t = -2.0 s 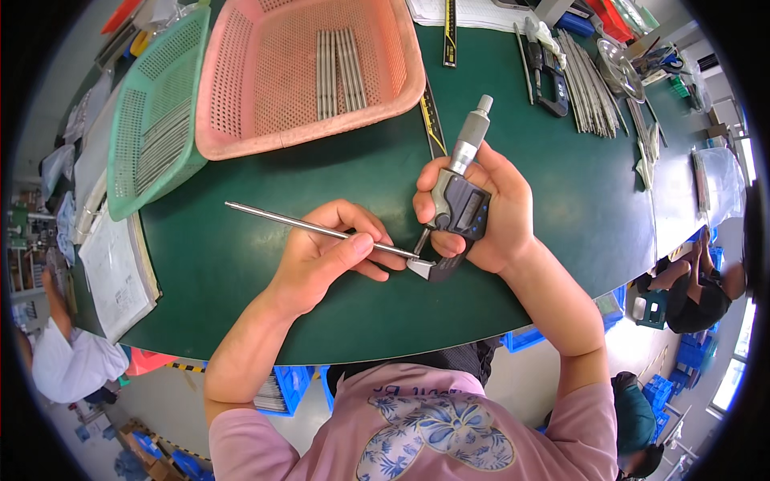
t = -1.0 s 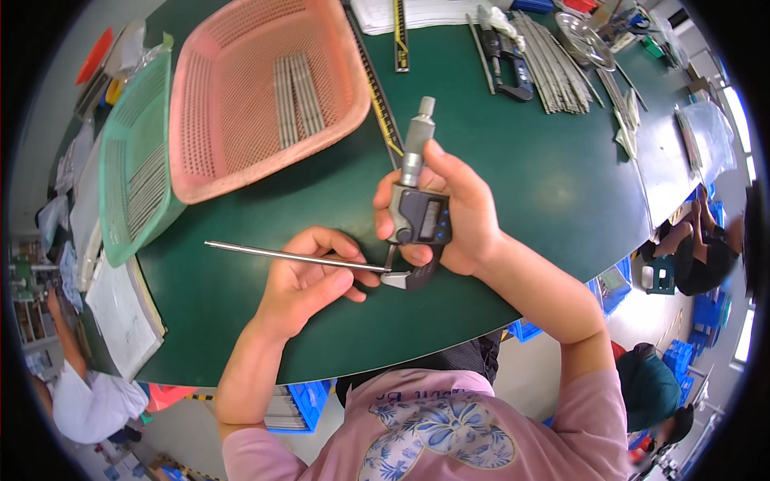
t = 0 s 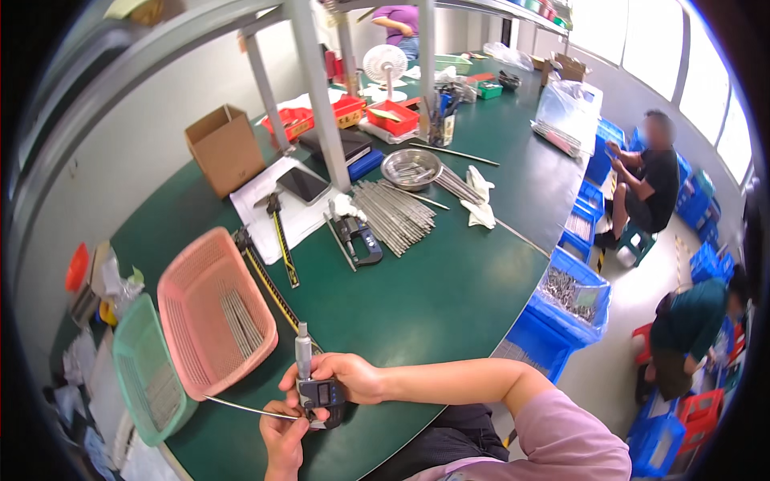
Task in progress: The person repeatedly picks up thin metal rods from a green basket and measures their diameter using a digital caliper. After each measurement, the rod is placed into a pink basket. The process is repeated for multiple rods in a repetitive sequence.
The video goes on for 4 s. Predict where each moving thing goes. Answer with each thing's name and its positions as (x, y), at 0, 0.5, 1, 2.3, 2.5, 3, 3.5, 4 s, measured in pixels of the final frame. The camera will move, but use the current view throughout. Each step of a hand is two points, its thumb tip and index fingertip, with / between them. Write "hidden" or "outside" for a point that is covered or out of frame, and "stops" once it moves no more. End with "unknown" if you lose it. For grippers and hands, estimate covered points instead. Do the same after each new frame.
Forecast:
digital micrometer: (318, 391) (318, 368) (328, 374) stops
thin metal rod: (255, 410) (252, 396) (266, 405) (272, 410) (272, 410) (274, 407) (274, 411) (273, 414)
left hand: (305, 419)/(294, 415) (304, 401)/(295, 398) (305, 401)/(305, 404) (320, 409)/(318, 404) (319, 410)/(317, 404) (318, 407)/(317, 403) (323, 411)/(316, 404) (325, 416)/(316, 406)
right hand: (315, 372)/(289, 383) (322, 352)/(297, 364) (327, 354)/(305, 370) (333, 313)/(309, 365) (330, 315)/(310, 366) (324, 318)/(313, 369) (329, 315)/(310, 367) (323, 318)/(314, 371)

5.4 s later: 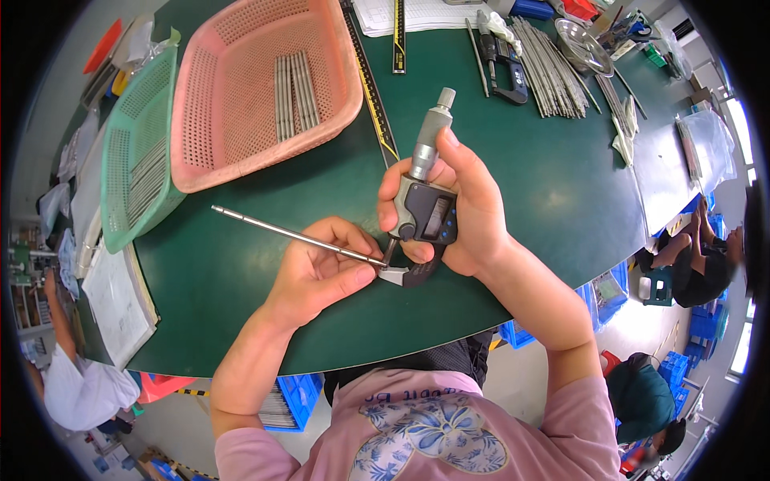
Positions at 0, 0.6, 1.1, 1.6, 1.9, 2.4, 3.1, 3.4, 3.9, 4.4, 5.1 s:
digital micrometer: (425, 210) (428, 209) (426, 210) (422, 211) (425, 211) (424, 212) (423, 213) (421, 217) (420, 217) (420, 215) (427, 176)
thin metal rod: (298, 237) (295, 234) (297, 234) (296, 234) (293, 240) (295, 242) (291, 252) (293, 251) (292, 251) (246, 247) (294, 217)
left hand: (370, 272)/(363, 252) (370, 263)/(361, 249) (370, 262)/(360, 247) (368, 260)/(359, 249) (370, 267)/(357, 249) (369, 268)/(361, 249) (370, 273)/(358, 252) (369, 277)/(360, 254) (366, 270)/(363, 254) (334, 263)/(350, 252) (254, 287)/(274, 202)
right hand: (453, 126)/(391, 196) (462, 125)/(390, 193) (459, 124)/(394, 196) (453, 129)/(387, 193) (458, 126)/(389, 193) (454, 125)/(392, 198) (453, 127)/(387, 193) (448, 130)/(388, 202) (446, 127)/(388, 203) (446, 134)/(378, 197) (401, 171)/(401, 170)

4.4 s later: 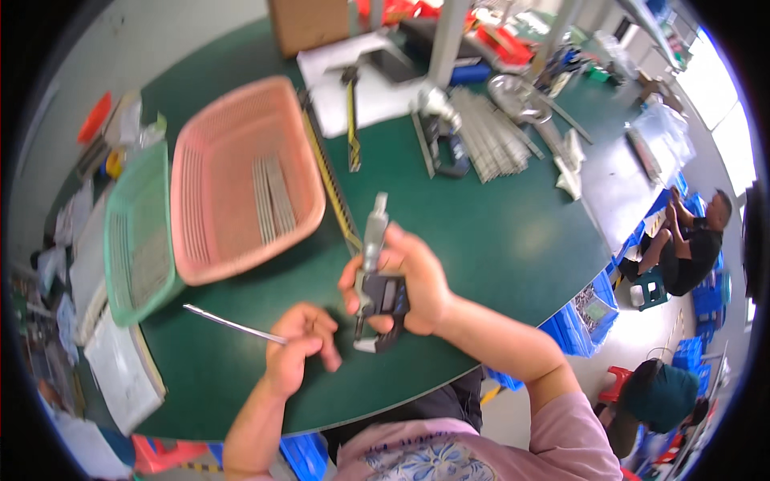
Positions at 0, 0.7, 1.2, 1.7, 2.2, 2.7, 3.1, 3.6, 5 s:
digital micrometer: (379, 292) (380, 261) (354, 309) (381, 284) (384, 290) stops
thin metal rod: (244, 328) (281, 304) (270, 334) (274, 320) (281, 321) (282, 323) (281, 322) (284, 321) (287, 317)
left hand: (317, 338)/(330, 328) (256, 358)/(264, 293) (302, 323)/(303, 312) (326, 327)/(329, 323) (340, 335)/(343, 329) (342, 338)/(342, 331) (341, 339)/(341, 332) (337, 335)/(339, 328) (340, 334)/(336, 328)
right hand: (391, 225)/(345, 282) (358, 260)/(359, 259) (330, 318)/(335, 320) (403, 217)/(351, 271) (400, 223)/(352, 281) (398, 222)/(352, 283) (394, 223)/(352, 287) (398, 222)/(351, 284) (391, 222)/(350, 282)

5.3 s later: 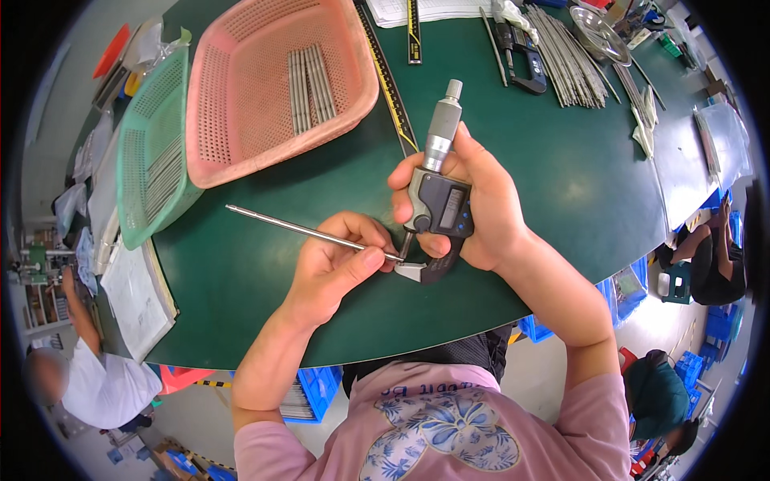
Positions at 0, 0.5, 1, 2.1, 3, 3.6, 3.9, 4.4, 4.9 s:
digital micrometer: (439, 202) (441, 206) (441, 202) (440, 203) (441, 203) (446, 194) (447, 189) (432, 194) (438, 190)
thin metal rod: (314, 232) (315, 242) (317, 230) (317, 232) (310, 237) (160, 196) (159, 149) stops
left hand: (379, 252)/(378, 243) (384, 263)/(382, 247) (382, 253)/(380, 244) (385, 256)/(378, 239) (377, 249)/(378, 243) (143, 218)/(150, 204) (149, 172)/(156, 160) (307, 109)/(291, 118) (317, 90)/(303, 102)
right hand: (463, 124)/(401, 182) (465, 118)/(406, 190) (469, 121)/(400, 184) (462, 124)/(403, 188) (465, 123)/(404, 184) (477, 118)/(419, 168) (472, 122)/(418, 165) (443, 139)/(403, 173) (446, 141)/(407, 169)

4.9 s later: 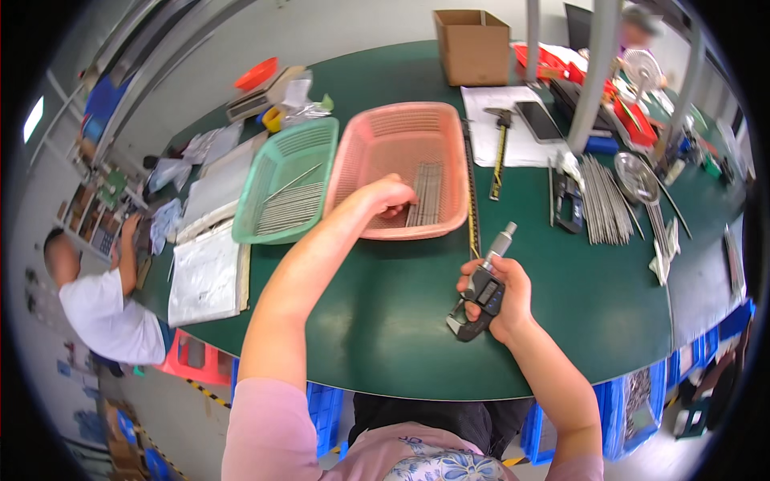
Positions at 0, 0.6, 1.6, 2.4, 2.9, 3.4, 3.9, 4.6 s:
thin metal rod: (414, 195) (398, 268) hidden (413, 284) (404, 287) stops
left hand: (420, 199)/(407, 205) (391, 254)/(397, 260) unknown
right hand: (497, 257)/(467, 270) (531, 241)/(480, 265) (525, 243)/(471, 272) (522, 241)/(470, 274) (515, 244)/(466, 275) stops

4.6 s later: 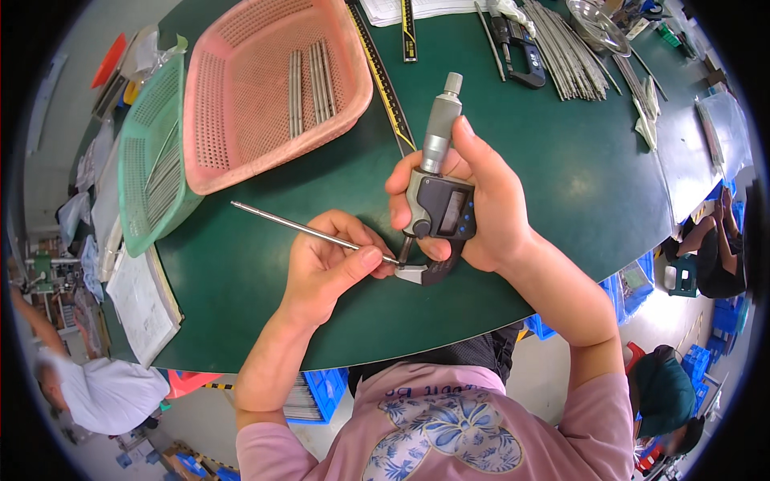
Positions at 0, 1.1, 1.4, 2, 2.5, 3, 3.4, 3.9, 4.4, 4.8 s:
digital micrometer: (439, 206) (437, 206) (451, 182) (444, 186) (442, 198) (445, 198) (445, 201) (445, 203) (444, 205) (438, 207)
thin metal rod: (315, 232) (288, 244) (378, 229) (317, 214) (301, 227) (310, 232) stops
left hand: (374, 255)/(363, 242) (357, 265)/(349, 243) (363, 315)/(385, 286) (229, 295)/(314, 184) (345, 227)/(356, 222) (363, 243)/(369, 237) (364, 246)/(372, 239) (362, 248)/(367, 242) (364, 251)/(368, 242) (374, 250)/(364, 241)
right hand: (465, 118)/(401, 190) (463, 116)/(399, 189) (437, 149)/(418, 158) (425, 162)/(421, 170) (467, 119)/(405, 181) (475, 119)/(409, 180) (466, 117)/(411, 185) (476, 113)/(408, 191) (476, 115)/(408, 190) (468, 119)/(402, 191)

